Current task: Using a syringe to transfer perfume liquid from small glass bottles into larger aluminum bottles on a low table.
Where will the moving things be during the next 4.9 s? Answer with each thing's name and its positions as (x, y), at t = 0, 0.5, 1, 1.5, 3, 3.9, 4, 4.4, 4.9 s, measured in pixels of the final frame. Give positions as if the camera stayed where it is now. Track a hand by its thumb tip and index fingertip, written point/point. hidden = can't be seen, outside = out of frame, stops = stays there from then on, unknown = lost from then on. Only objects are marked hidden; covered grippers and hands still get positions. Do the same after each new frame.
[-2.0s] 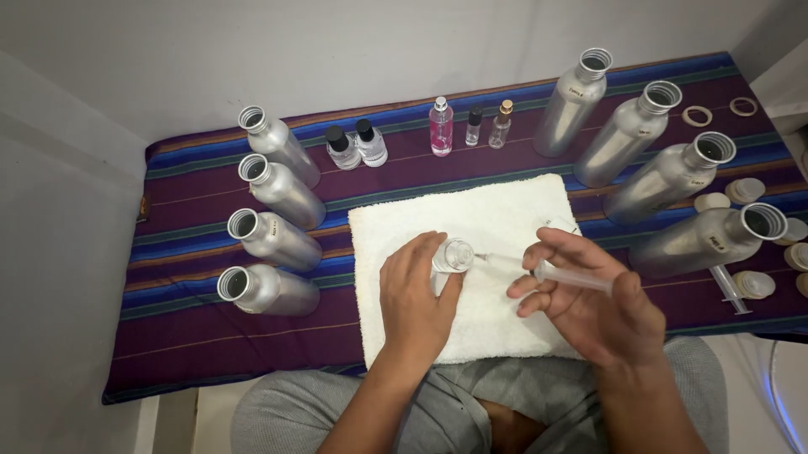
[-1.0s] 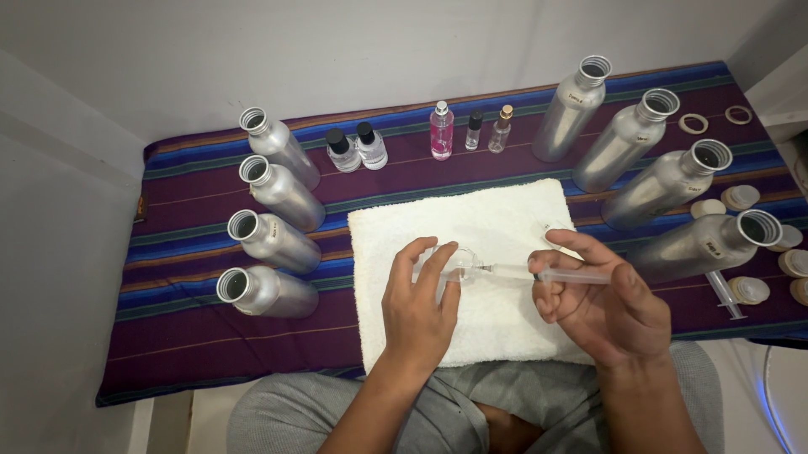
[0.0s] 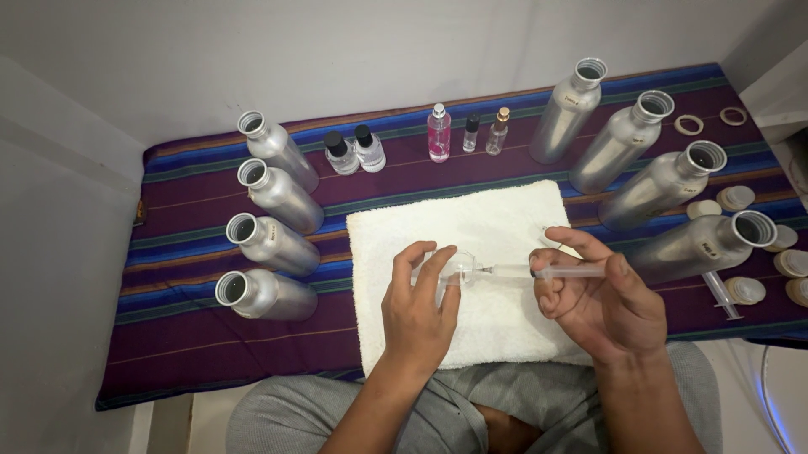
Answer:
right hand: (618, 259)/(551, 233) (616, 262)/(550, 234) (619, 260)/(556, 233) (623, 250)/(555, 226) (606, 256)/(554, 225) (593, 269)/(530, 250) (596, 264)/(532, 252) (600, 255)/(522, 257) (601, 255)/(529, 263)

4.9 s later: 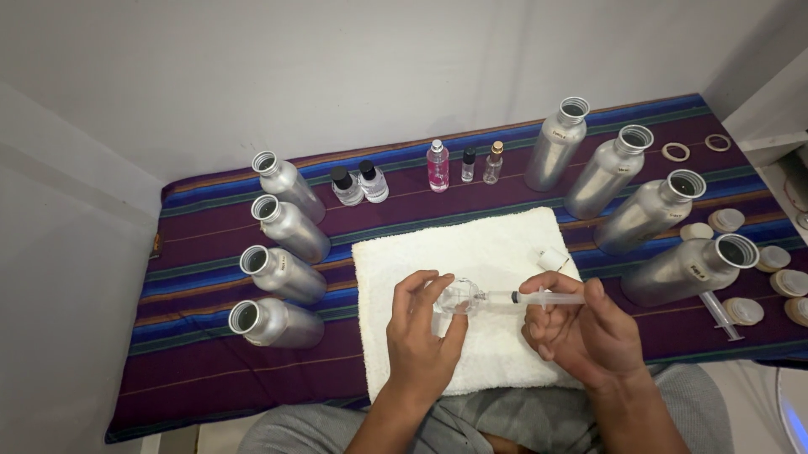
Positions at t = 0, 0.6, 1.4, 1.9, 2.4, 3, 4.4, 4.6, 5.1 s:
clear plastic syringe with needle: (528, 298) (529, 301) (527, 306) (526, 305) (525, 305) (526, 304) (524, 308) (525, 308) (545, 278)
left hand: (461, 312)/(450, 278) (463, 314)/(450, 279) (463, 312)/(455, 282) (462, 312)/(455, 284) (462, 310)/(455, 282) (462, 310)/(453, 282) (464, 317)/(454, 284) (465, 320)/(456, 284) (477, 312)/(455, 279)
right hand: (593, 279)/(527, 288) (604, 290)/(530, 293) (588, 306)/(530, 301) (586, 303)/(532, 298) (583, 307)/(535, 300) (585, 307)/(541, 299) (563, 310)/(539, 306) (561, 311)/(537, 309) (565, 322)/(552, 300)

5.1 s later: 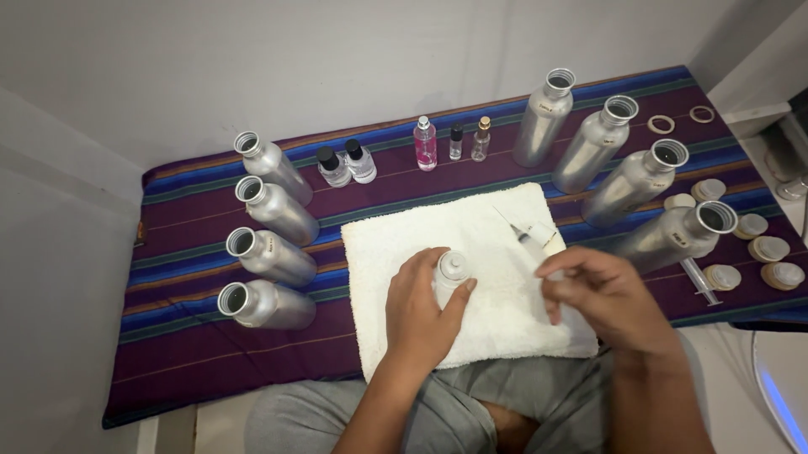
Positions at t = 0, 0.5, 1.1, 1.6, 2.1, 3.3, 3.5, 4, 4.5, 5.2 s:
clear plastic syringe with needle: (534, 250) (506, 255) (504, 257) (504, 257) hidden (574, 179) (549, 183) (480, 191) (466, 158) (451, 164)
small clear glass perfume bottle: (451, 274) (456, 274) (456, 272) (460, 281) (473, 286) stops
open aluminum bottle with label: (543, 120) (543, 120) (538, 124) (513, 134) (446, 224) (451, 229) stops
left hand: (467, 286)/(445, 254) (475, 288)/(451, 255) (472, 286)/(450, 252) (478, 294)/(456, 262) (491, 300)/(448, 269) (395, 246)/(400, 242) (380, 234)/(384, 225) (466, 228)/(454, 169) (452, 153)/(479, 146) (443, 160)/(465, 182)
right hand: (554, 292)/(540, 271) (506, 300)/(497, 263) (537, 100)/(567, 76) (526, 108)/(540, 69) (441, 222)/(443, 195) (603, 198)/(593, 167) (578, 199)/(566, 161) (485, 187)/(470, 160) (458, 124)/(441, 124) (439, 121)/(419, 134)

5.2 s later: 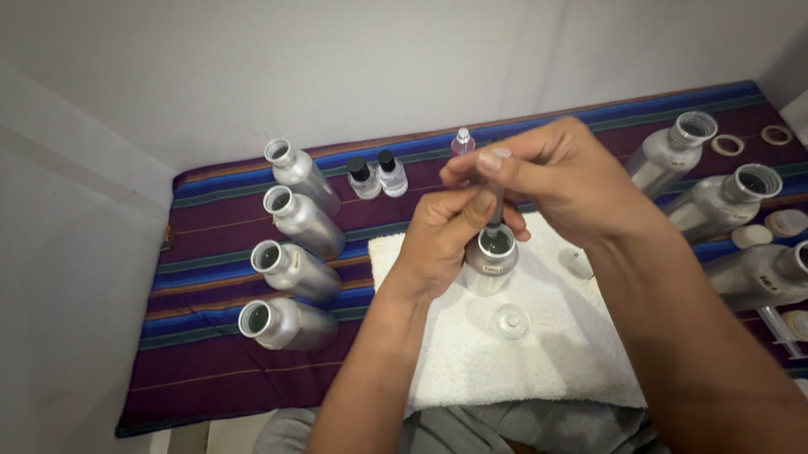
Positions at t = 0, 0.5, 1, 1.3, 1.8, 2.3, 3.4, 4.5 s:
clear plastic syringe with needle: (495, 202) (496, 181) stops
left hand: (488, 198)/(510, 221) (485, 202)/(511, 201) (485, 206)/(508, 215) (486, 205)/(508, 225) (484, 207)/(506, 223) (485, 212)/(504, 222) (487, 218)/(511, 212) (484, 218)/(507, 208)
right hand: (486, 158)/(461, 169) (485, 101)/(470, 122) (473, 112)/(463, 136) (478, 109)/(469, 138) (482, 110)/(470, 137) stops

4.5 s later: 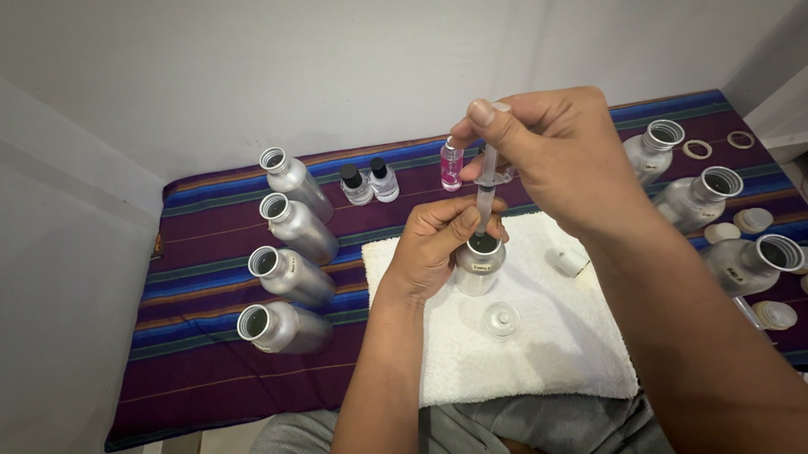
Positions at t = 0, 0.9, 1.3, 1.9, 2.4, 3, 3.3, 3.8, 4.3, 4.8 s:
clear plastic syringe with needle: (487, 182) (486, 183) (486, 182) (489, 184) (488, 185) (492, 187) (498, 184) (550, 194) (646, 282) (584, 328)
left hand: (474, 215)/(496, 205) (472, 214)/(494, 210) (472, 213)/(496, 206) (475, 216)/(498, 208) (474, 216)/(496, 212) (476, 220)/(495, 221) (478, 216)/(498, 193) (403, 237)/(402, 194) (528, 369)/(504, 308) (591, 399)/(559, 315)
right hand: (472, 111)/(460, 136) (473, 114)/(458, 136) (470, 114)/(459, 134) (476, 114)/(463, 137) (479, 122)/(466, 142) (479, 127)/(467, 152) (485, 125)/(470, 147) (573, 164)/(563, 149) (738, 304)/(712, 280) (690, 329)/(631, 315)

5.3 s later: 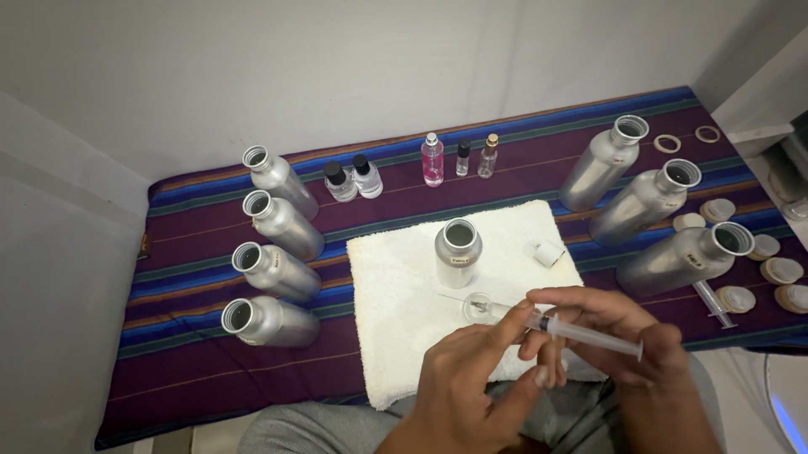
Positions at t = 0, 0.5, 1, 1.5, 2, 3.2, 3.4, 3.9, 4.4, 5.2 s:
clear plastic syringe with needle: (545, 324) (591, 314) (591, 321) (590, 317) (568, 316) (544, 303) (558, 302) (552, 299) (547, 299) (545, 310)
small clear glass perfume bottle: (477, 309) (477, 309) (477, 309) (453, 316) (448, 313) (453, 313) (459, 319) (453, 322) (452, 320) (455, 315)
left hand: (542, 369)/(535, 300) (460, 352)/(453, 342) (501, 334)/(463, 297) (464, 330)/(445, 290) (456, 327)/(443, 292) (460, 325)/(448, 293) (469, 335)/(455, 295) (472, 330)/(450, 293) (467, 331)/(450, 292) (463, 325)/(453, 290)
right hand: (681, 331)/(533, 297) (739, 330)/(589, 310) (735, 370)/(580, 319) (739, 333)/(583, 305) (691, 313)/(555, 307) (625, 285)/(543, 298) (647, 273)/(562, 300) (640, 273)/(559, 296) (627, 266)/(553, 295) (617, 290)/(550, 304)

